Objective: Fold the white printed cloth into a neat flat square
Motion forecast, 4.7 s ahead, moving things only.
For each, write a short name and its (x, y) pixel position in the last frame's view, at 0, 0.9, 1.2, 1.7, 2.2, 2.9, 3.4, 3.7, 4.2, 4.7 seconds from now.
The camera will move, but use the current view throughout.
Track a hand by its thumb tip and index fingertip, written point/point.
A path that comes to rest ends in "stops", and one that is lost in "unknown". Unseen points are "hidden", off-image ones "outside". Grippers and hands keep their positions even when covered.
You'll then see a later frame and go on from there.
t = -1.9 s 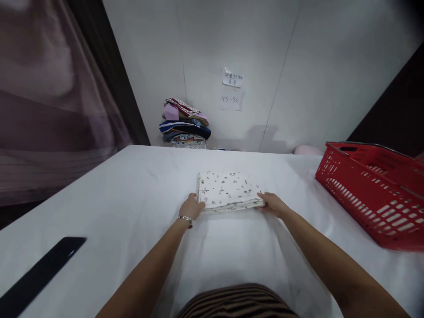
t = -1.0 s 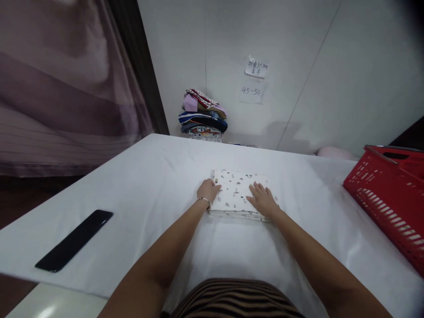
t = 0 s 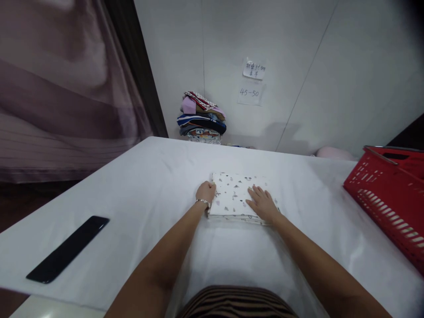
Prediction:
left hand: (214, 185)/(213, 189) (218, 177)/(214, 181) (214, 177)/(213, 180) (215, 174)/(214, 178) (216, 194)/(212, 199) (227, 206)/(226, 197) (226, 206)/(224, 196) (217, 200)/(211, 190) (217, 198)/(207, 195) (216, 199)/(206, 194)
right hand: (248, 201)/(248, 191) (252, 186)/(254, 180) (252, 186)/(254, 180) (252, 187)/(252, 181) (227, 207)/(226, 198) (229, 218)/(227, 204) (274, 221)/(269, 210) (275, 201)/(275, 196) (271, 202)/(270, 208) (279, 209)/(279, 200)

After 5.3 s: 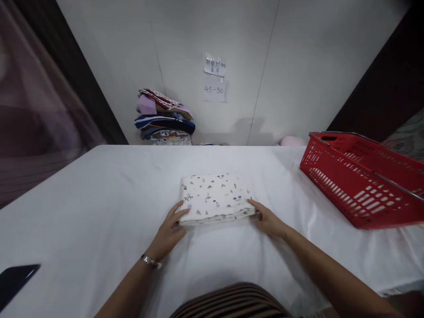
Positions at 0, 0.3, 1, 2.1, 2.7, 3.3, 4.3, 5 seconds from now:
white printed cloth: (215, 198) (215, 198) (217, 202) (210, 221) stops
left hand: (185, 227)/(190, 212) (179, 229)/(189, 211) (176, 209)/(177, 194) (179, 191)/(174, 189) (205, 202)/(202, 190) (201, 200)/(195, 190) (191, 195)/(188, 191) (180, 190)/(176, 195)
right hand: (257, 223)/(248, 200) (254, 216)/(247, 201) (261, 195)/(257, 184) (231, 186)/(234, 183) (207, 205)/(207, 190) (212, 197)/(213, 186) (218, 194)/(219, 184) (233, 182)/(235, 182)

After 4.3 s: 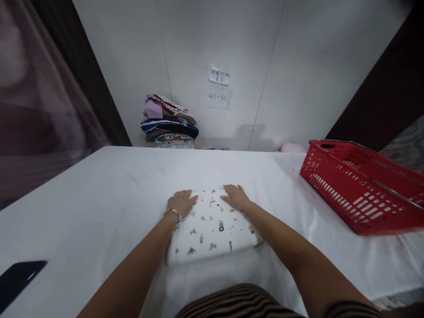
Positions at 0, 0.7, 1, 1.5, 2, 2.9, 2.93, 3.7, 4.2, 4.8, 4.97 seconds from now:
white printed cloth: (213, 222) (212, 223) (213, 223) (213, 223) (214, 223) (214, 227) (214, 227) (206, 213) (203, 185) (205, 200) (206, 200)
left hand: (196, 197)/(192, 193) (185, 192)/(181, 196) (187, 192)/(179, 197) (193, 189)/(190, 190) (213, 193)/(207, 192) (211, 201)/(205, 198) (211, 202)/(205, 198) (192, 188)/(183, 185) (192, 201)/(192, 198) (186, 223)/(196, 217) (185, 224)/(197, 217)
right hand: (222, 197)/(222, 187) (236, 185)/(238, 185) (232, 187)/(236, 190) (232, 186)/(234, 184) (236, 186)/(233, 177) (235, 198)/(224, 180) (234, 199)/(223, 180) (230, 184)/(230, 175) (232, 190)/(228, 188) (233, 214)/(223, 210) (232, 216)/(224, 212)

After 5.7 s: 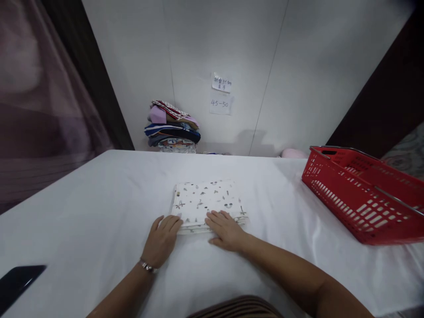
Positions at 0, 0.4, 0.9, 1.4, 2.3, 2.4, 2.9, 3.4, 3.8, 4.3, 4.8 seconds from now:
left hand: (170, 231)/(184, 223) (193, 228)/(196, 215) (193, 237)/(196, 220) (177, 237)/(182, 227) (173, 235)/(174, 226) (173, 235)/(174, 226) (173, 234)/(174, 227) (177, 233)/(179, 229) (177, 228)/(178, 225) (191, 226)/(191, 228) (189, 228)/(191, 226)
right hand: (210, 243)/(206, 219) (210, 244)/(205, 220) (241, 232)/(235, 216) (242, 223)/(236, 217) (242, 221)/(237, 217) (242, 221)/(237, 216) (241, 219)/(236, 217) (242, 221)/(236, 217) (239, 215)/(235, 216) (231, 216)/(229, 218) (232, 217)/(230, 220)

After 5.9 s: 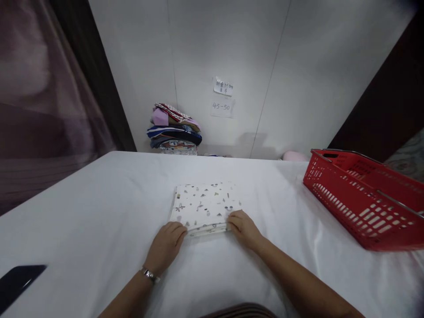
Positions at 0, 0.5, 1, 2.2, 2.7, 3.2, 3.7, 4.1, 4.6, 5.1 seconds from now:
left hand: (186, 232)/(188, 233) (180, 236)/(181, 231) (179, 234)/(182, 233) (200, 226)/(200, 229) (203, 232)/(202, 228) (201, 229)/(201, 228) (199, 231)/(201, 229) (196, 230)/(200, 230) (193, 227)/(198, 228) (187, 229)/(194, 227)

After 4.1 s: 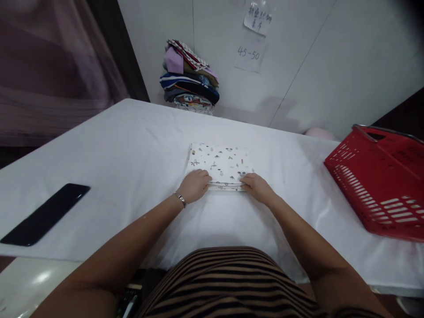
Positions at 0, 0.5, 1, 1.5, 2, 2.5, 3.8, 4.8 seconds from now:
left hand: (207, 184)/(210, 185) (204, 181)/(209, 183) (199, 181)/(205, 181) (194, 184)/(204, 183) (209, 184)/(214, 178) (213, 183)/(216, 183) (221, 188)/(222, 181) (209, 196)/(212, 183)
right hand: (243, 185)/(239, 183) (245, 184)/(240, 184) (244, 185)/(240, 184) (247, 188)/(239, 184) (247, 190)/(238, 184) (248, 191)/(239, 183) (224, 200)/(219, 187) (250, 197)/(246, 185)

